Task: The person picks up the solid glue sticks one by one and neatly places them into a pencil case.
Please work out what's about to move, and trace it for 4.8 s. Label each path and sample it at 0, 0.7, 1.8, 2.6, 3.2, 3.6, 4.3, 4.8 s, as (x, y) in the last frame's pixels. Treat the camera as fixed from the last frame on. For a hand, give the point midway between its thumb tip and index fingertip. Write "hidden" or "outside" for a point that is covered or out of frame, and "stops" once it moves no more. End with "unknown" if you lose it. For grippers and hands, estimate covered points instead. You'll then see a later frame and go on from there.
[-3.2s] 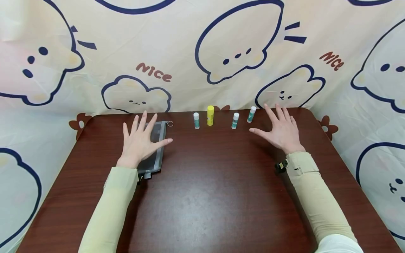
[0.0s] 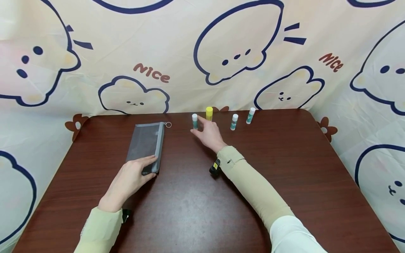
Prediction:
gray mesh zipper pencil case: (146, 147) (146, 144) (162, 140) (172, 142) (177, 145) stops
white and green glue stick: (195, 122) (191, 124) (203, 127) (208, 133) (208, 144) (206, 148) (200, 148) (194, 150)
left hand: (152, 166) (150, 166) (165, 160) (173, 162) (178, 167) (180, 168) stops
right hand: (190, 122) (186, 123) (197, 125) (204, 132) (205, 142) (203, 146) (196, 145) (195, 144)

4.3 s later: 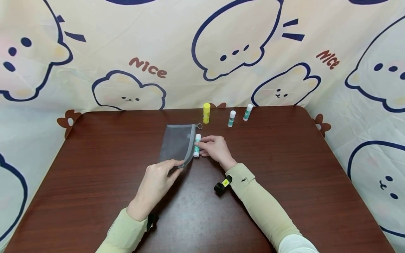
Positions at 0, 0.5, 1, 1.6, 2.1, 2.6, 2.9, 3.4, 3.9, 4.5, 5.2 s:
white and green glue stick: (197, 145) (191, 147) (173, 149) stops
white and green glue stick: (232, 119) (232, 119) (232, 119) (232, 119) (232, 119) (231, 119) (231, 119) (231, 119) (231, 119) (228, 122) (224, 125)
right hand: (193, 142) (192, 141) (196, 138) (216, 127) (227, 119) (229, 117) (227, 117) (227, 118) (227, 118) (225, 119) (221, 122)

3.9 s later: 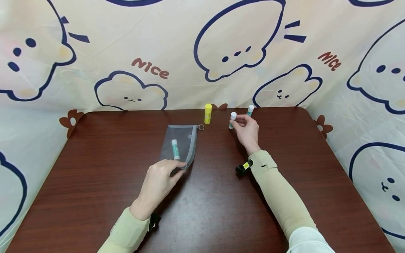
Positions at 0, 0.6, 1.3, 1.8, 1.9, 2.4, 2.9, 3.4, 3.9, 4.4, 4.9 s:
white and green glue stick: (232, 120) (230, 123) (225, 126) (222, 129) (221, 130) (217, 133) (213, 137) (208, 141) (201, 143) (196, 145) (178, 146)
right hand: (229, 119) (226, 120) (222, 123) (220, 125) (219, 126) (215, 130) (211, 133) (205, 137) (199, 139) (194, 140) (193, 139)

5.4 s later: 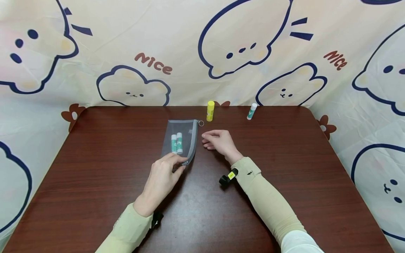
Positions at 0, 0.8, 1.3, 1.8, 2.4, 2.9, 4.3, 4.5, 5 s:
right hand: (199, 135) (206, 131) (219, 123) (231, 119) (245, 116) (251, 114) (248, 110) stops

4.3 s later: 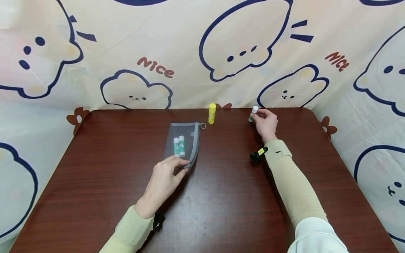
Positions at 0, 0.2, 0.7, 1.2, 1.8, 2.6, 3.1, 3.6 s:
white and green glue stick: (253, 114) (253, 114) (254, 115) (252, 115) (250, 115) (247, 116) (243, 117) (239, 119)
right hand: (249, 112) (250, 112) (250, 113) (249, 112) (247, 112) (243, 113) (240, 113) (235, 116)

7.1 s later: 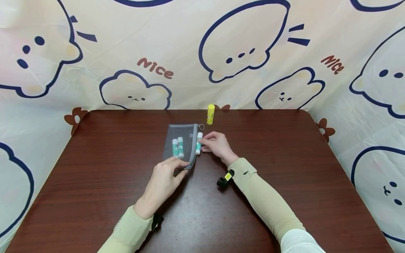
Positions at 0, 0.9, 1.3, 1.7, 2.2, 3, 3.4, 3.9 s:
white and green glue stick: (199, 143) (186, 142) stops
right hand: (197, 140) (202, 132) (206, 129) (211, 126) (216, 124) (215, 114) (211, 112) (207, 113)

